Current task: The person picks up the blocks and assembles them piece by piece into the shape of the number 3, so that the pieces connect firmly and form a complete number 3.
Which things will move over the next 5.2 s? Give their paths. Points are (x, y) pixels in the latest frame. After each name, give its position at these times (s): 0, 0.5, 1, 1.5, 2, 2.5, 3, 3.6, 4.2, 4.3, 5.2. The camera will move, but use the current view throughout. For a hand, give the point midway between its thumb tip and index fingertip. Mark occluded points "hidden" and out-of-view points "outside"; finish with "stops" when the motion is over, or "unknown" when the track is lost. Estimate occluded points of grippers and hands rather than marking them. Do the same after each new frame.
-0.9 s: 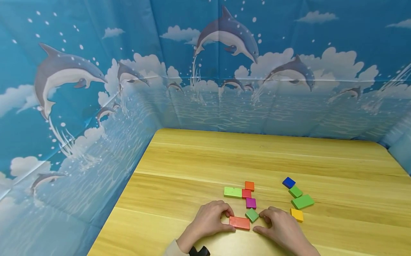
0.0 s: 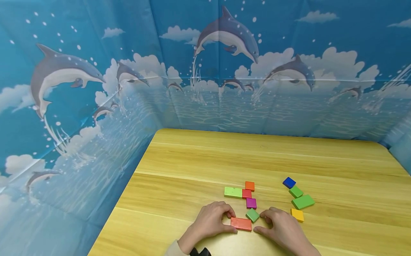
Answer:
yellow square block: (298, 215) (298, 215) (298, 215) (297, 216) (296, 217) (281, 232) (256, 244) (242, 243) (234, 242) (233, 241) (221, 225)
left hand: (242, 226) (242, 226) (242, 225) (241, 220) (233, 207) (234, 209) (247, 242) (244, 247) (238, 246) (236, 245) (225, 231)
right hand: (263, 224) (263, 225) (263, 223) (296, 211) (301, 220) (286, 235) (261, 247) (248, 244) (244, 242) (244, 242) (254, 239)

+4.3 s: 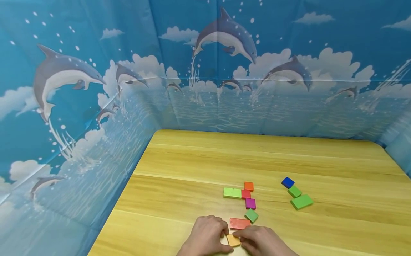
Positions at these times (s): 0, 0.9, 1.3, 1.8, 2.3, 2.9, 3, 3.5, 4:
yellow square block: (233, 240) (222, 224) (222, 224) (223, 224) (223, 222) stops
left hand: (236, 243) (225, 229) (226, 228) (227, 229) (227, 228) (228, 228) (229, 227) (227, 221) (226, 216)
right hand: (243, 240) (254, 237) (254, 237) (255, 236) (255, 236) (262, 229) (269, 222) (306, 199) (301, 194)

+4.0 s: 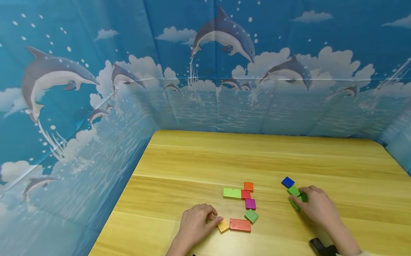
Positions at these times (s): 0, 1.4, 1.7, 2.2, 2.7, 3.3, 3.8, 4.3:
green square block: (294, 191) (269, 184) (262, 175) (253, 172) (248, 174) stops
left hand: (226, 218) (225, 205) (224, 197) (229, 182) (233, 176) stops
right hand: (301, 195) (276, 187) (270, 178) (261, 173) (256, 173) (255, 174) (259, 167) (289, 178)

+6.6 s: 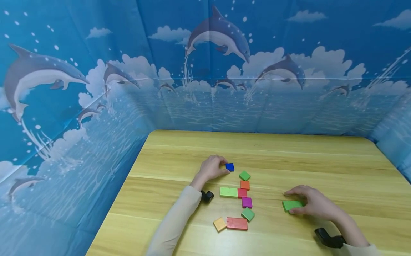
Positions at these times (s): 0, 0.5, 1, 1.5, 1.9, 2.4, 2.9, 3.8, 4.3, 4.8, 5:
blue square block: (230, 167) (218, 168) (210, 169) stops
green rectangular block: (293, 206) (277, 174) (249, 163) (242, 166) (241, 165) (226, 165) (226, 169) (231, 171) stops
left hand: (235, 167) (224, 168) (217, 169) (241, 162) (241, 164) (228, 165) (228, 169) (232, 171) (233, 171) (232, 169) (226, 168)
right hand: (292, 202) (281, 176) (259, 164) (256, 166) (260, 168) (262, 170) (266, 175) (267, 178) (267, 178) unknown

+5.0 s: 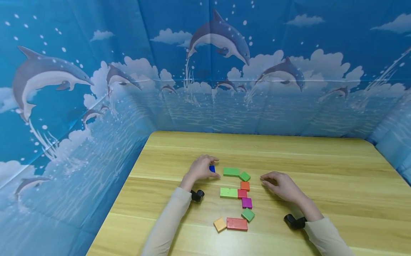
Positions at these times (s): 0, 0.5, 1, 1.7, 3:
left hand: (226, 168) (217, 171) (222, 172) stops

